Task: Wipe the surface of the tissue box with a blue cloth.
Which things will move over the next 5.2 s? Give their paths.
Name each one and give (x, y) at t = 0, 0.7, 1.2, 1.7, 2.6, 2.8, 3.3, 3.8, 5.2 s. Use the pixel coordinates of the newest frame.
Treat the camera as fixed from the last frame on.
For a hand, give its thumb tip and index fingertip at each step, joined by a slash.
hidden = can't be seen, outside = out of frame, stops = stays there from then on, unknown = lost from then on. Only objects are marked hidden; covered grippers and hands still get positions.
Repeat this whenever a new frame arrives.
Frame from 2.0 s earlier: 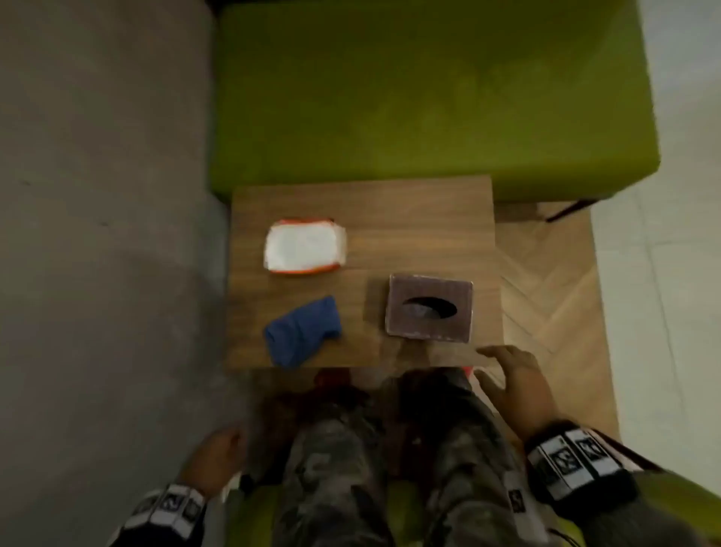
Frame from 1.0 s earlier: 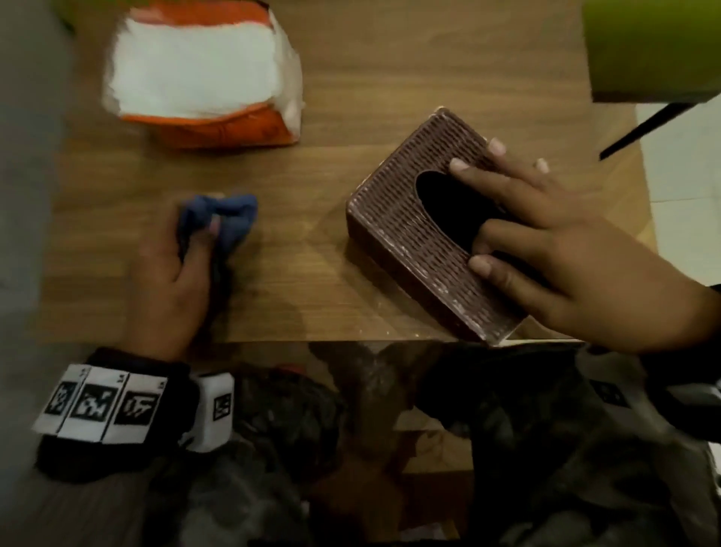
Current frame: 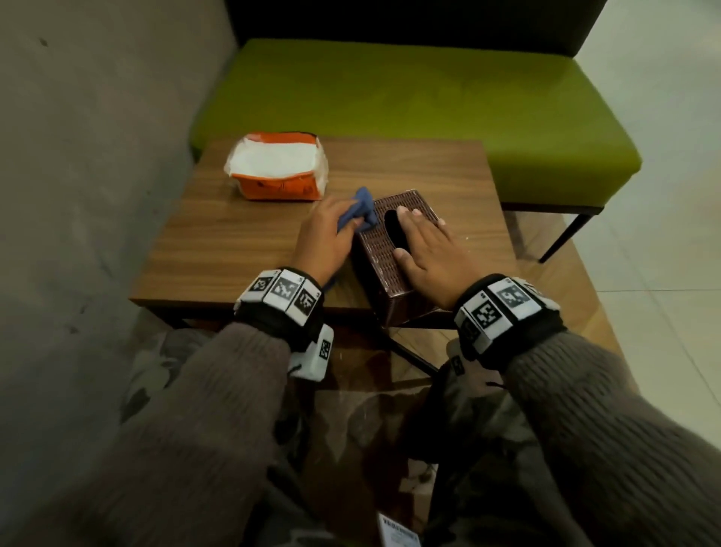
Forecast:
brown woven tissue box: (400, 254) (393, 254) (395, 252) (398, 248) (394, 244) (395, 246) (393, 242) (394, 246) (385, 252)
blue cloth: (357, 214) (362, 239) (343, 218) (348, 239) (362, 270) (355, 246) (369, 280) (338, 214) (326, 289)
left hand: (355, 226)/(359, 212) (348, 256)/(370, 239) (341, 221)/(348, 207) (352, 233)/(354, 221) (368, 269)/(370, 254) (360, 246)/(361, 230) (375, 283)/(377, 270) (348, 202)/(349, 194) (333, 267)/(328, 264)
right hand: (398, 248)/(400, 208) (394, 246)/(392, 208) (393, 245)/(391, 245) (388, 244)/(388, 241) (390, 243)/(389, 239) (390, 242)/(388, 238) (390, 239)/(388, 233) (388, 240)/(385, 238) (356, 243)/(358, 253)

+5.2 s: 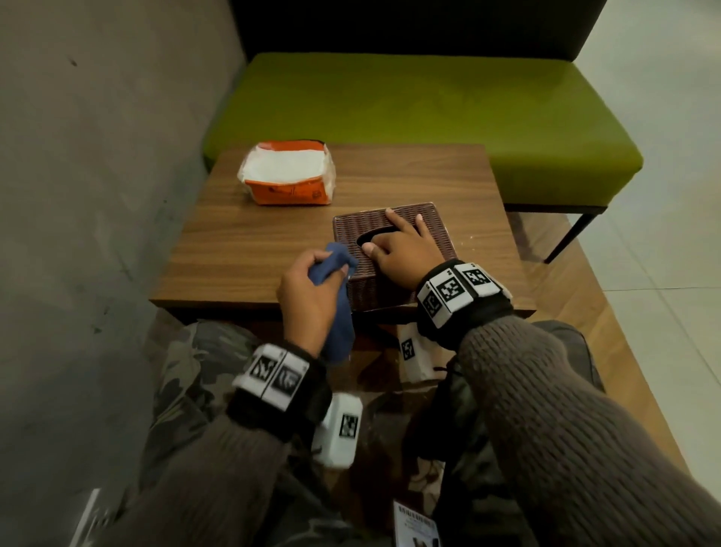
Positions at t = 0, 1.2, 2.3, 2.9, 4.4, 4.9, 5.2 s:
brown woven tissue box: (392, 252) (401, 248) (394, 252) (392, 253) (424, 250) (419, 254) (416, 255)
blue cloth: (337, 288) (350, 274) (347, 280) (343, 243) (350, 269) (356, 245) (357, 287)
left hand: (343, 266)/(339, 263) (362, 244)/(353, 242) (358, 248)/(351, 245) (349, 222)/(340, 219) (365, 246)/(355, 242) (365, 226)/(355, 224) (366, 255)/(359, 255)
right hand: (365, 243)/(367, 253) (378, 238)/(389, 256) (379, 244)/(396, 265) (378, 248)/(398, 268) (410, 236)/(421, 251) (391, 235)/(401, 253) (389, 241)/(400, 262)

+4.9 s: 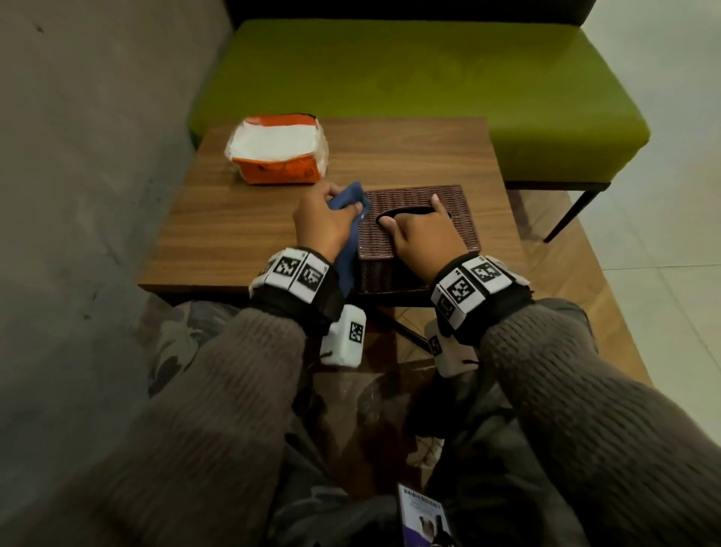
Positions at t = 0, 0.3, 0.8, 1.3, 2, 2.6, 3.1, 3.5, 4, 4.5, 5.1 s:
brown woven tissue box: (415, 235) (411, 236) (412, 231) (407, 234) (413, 221) (393, 234) (393, 230) (391, 231) (403, 230) (393, 239) (388, 236)
blue cloth: (349, 226) (350, 269) (356, 271) (335, 234) (350, 240) (341, 202) (366, 200) (357, 254) (345, 241) (350, 212) (358, 247)
left hand: (358, 206)/(348, 204) (359, 237)/(352, 236) (363, 243)/(356, 247) (345, 206)/(337, 202) (369, 217)/(361, 209) (356, 189)/(350, 183) (351, 219)/(376, 199) (335, 264)/(367, 253) (321, 253)/(352, 236) (333, 229)/(359, 208) (337, 263)/(365, 237)
right hand: (385, 215)/(396, 234) (383, 222)/(395, 243) (383, 216)/(394, 238) (381, 223)/(399, 242) (384, 215)/(388, 234) (369, 224)/(391, 247) (375, 222)/(392, 244) (372, 215)/(386, 238) (376, 220)/(385, 243) (393, 206)/(384, 183) (391, 200)/(389, 183)

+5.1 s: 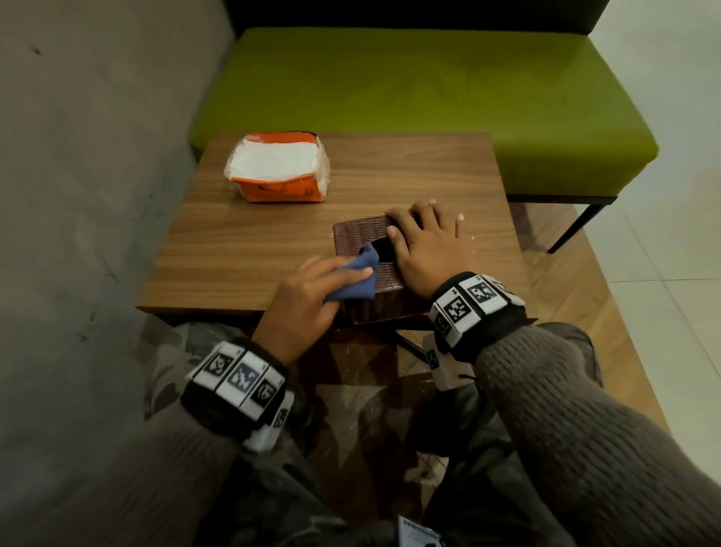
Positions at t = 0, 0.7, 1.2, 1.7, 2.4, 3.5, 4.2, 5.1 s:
brown woven tissue box: (389, 262) (378, 257) (377, 259) (376, 257) (378, 254) (373, 246) (375, 246) (379, 253)
blue cloth: (358, 276) (360, 277) (327, 252) (341, 261) (330, 260) (427, 274) (422, 281) (404, 231)
left hand: (336, 293)/(365, 266) (340, 296)/(369, 271) (308, 274)/(331, 254) (328, 288)/(347, 267) (352, 249)/(347, 234) (433, 267)/(434, 251) (421, 294)/(431, 284) (401, 219)/(404, 208)
right hand: (392, 227)/(390, 207) (372, 306)/(421, 225) (371, 300)/(421, 224) (371, 299)/(421, 221) (369, 294)/(423, 219) (384, 316)/(443, 250) (384, 315)/(429, 253) (381, 312)/(434, 249)

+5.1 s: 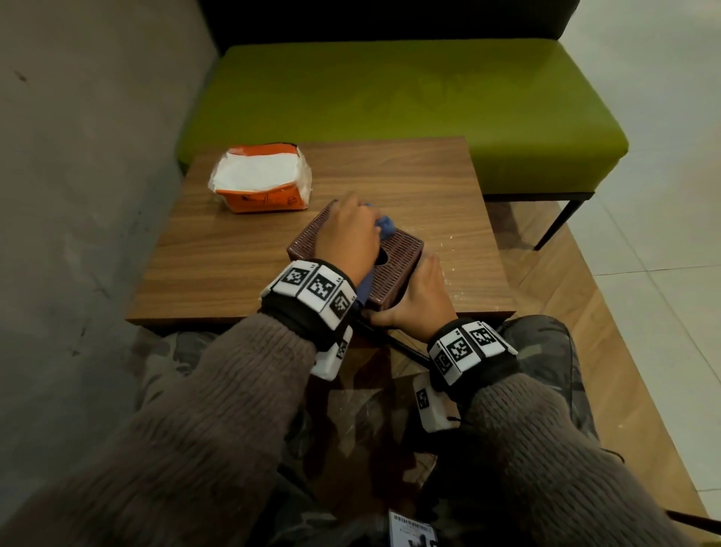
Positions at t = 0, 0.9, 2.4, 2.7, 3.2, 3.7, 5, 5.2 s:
brown woven tissue box: (358, 255) (361, 255) (360, 252) (364, 268) (366, 274) (352, 263) (356, 274) (353, 270)
blue cloth: (381, 233) (320, 240) (357, 268) (332, 290) (340, 292) (399, 273) (261, 264) (263, 325)
left hand: (377, 222)/(380, 211) (318, 225)/(321, 207) (351, 264)/(347, 258) (332, 292)/(341, 285) (339, 293)/(354, 285) (399, 265)/(388, 266) (269, 230)/(271, 228) (271, 257)/(273, 286)
right hand: (361, 311)/(412, 249) (361, 312)/(413, 247) (320, 309)/(384, 240) (343, 333)/(378, 239) (356, 328)/(375, 237) (363, 327)/(411, 246) (368, 317)/(407, 242) (366, 314)/(401, 229)

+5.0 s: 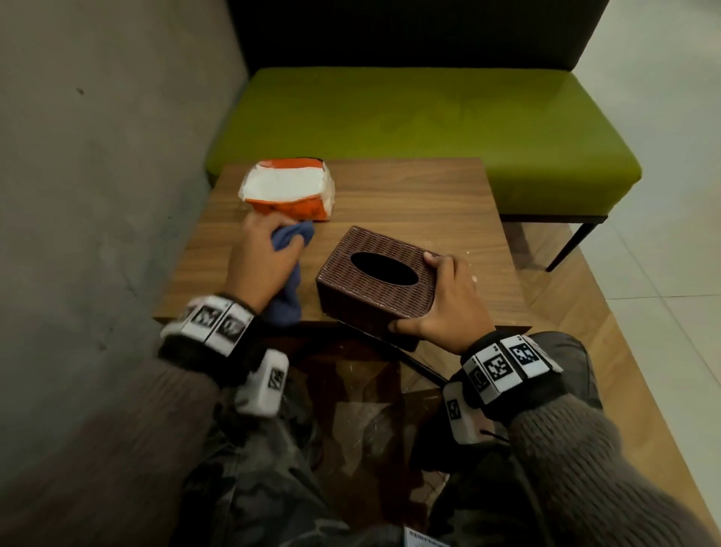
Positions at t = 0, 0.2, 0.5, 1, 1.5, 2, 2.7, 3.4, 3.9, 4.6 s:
brown woven tissue box: (379, 282) (375, 279) (376, 257) (369, 258) (364, 275) (384, 283) (364, 281) (364, 281) (374, 284) (374, 276)
blue cloth: (290, 268) (288, 327) (328, 355) (310, 342) (245, 276) (354, 283) (390, 273) (395, 257) (341, 234) (323, 250)
left hand: (300, 237)/(301, 235) (299, 263)/(299, 290) (349, 277)/(355, 302) (362, 300)/(316, 240) (346, 310)/(360, 224) (365, 249)/(348, 228) (409, 272)/(401, 261) (410, 252)/(400, 247) (351, 227)/(343, 221) (328, 223)/(323, 217)
right hand: (389, 324)/(428, 254) (387, 321)/(423, 241) (369, 306)/(427, 233) (353, 341)/(448, 258) (375, 327)/(406, 223) (379, 332)/(426, 259) (377, 332)/(421, 268) (375, 326)/(421, 266) (376, 330)/(421, 264) (385, 333)/(427, 263)

